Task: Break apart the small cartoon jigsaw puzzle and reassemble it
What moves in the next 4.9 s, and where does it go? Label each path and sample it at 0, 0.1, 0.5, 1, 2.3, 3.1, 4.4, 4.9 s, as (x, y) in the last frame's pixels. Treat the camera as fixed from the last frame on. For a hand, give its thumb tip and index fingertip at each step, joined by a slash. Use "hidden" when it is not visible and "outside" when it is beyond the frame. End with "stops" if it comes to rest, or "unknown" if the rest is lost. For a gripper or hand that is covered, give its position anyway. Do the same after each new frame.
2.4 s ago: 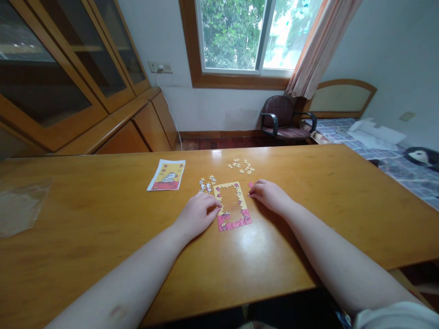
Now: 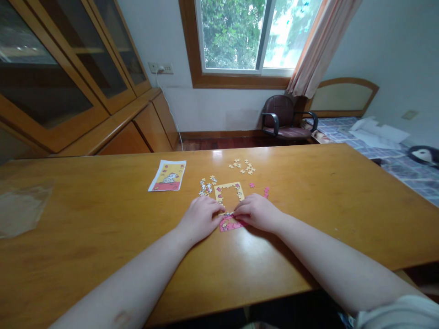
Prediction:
pink and white puzzle piece: hidden hidden hidden hidden (256, 208) (250, 208) (231, 212) (241, 211)
right hand: (237, 218)/(234, 219) (237, 218)/(234, 219) (237, 217)/(234, 218) (244, 207)/(241, 207) (260, 198)/(257, 198) (256, 209)/(251, 210) (236, 216)/(234, 215) (247, 213)/(244, 216)

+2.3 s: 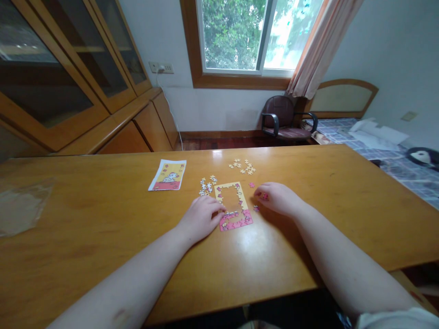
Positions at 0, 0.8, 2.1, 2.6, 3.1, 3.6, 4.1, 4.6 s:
pink and white puzzle piece: (256, 207) (250, 208) (231, 212) (241, 211) stops
right hand: (259, 198)/(256, 198) (255, 209)/(250, 209) (236, 216)/(233, 215) (246, 213)/(244, 215) (244, 215)/(240, 218) (244, 215)/(241, 217) stops

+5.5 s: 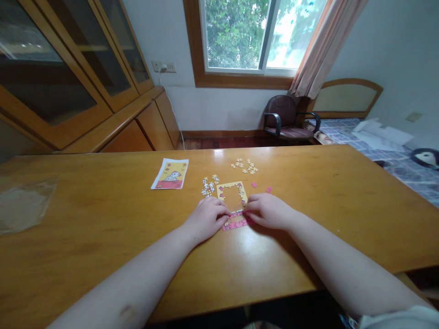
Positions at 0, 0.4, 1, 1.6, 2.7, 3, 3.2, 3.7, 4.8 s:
pink puzzle piece: (268, 195) (268, 195) (268, 195) (268, 195) (263, 198) (263, 199) (261, 204) (245, 210) (245, 210)
left hand: (229, 217)/(231, 218) (229, 218)/(230, 218) (230, 219)/(234, 209) (224, 211)/(229, 212) (224, 212)/(229, 213) stops
right hand: (249, 214)/(245, 216) (248, 215)/(244, 216) (248, 210)/(245, 211) (279, 183)/(275, 184) (269, 200)/(259, 201) (265, 202)/(262, 202) (262, 204)/(263, 203) (248, 210)/(247, 212) (251, 210)/(247, 212)

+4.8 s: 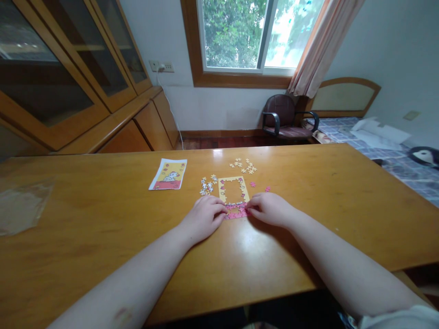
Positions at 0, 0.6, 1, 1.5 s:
pink puzzle piece: (268, 188) (268, 188) (268, 188) (257, 195)
right hand: (250, 210)/(246, 212) (252, 205)/(247, 205) (270, 189)/(266, 189) (260, 196)/(263, 198)

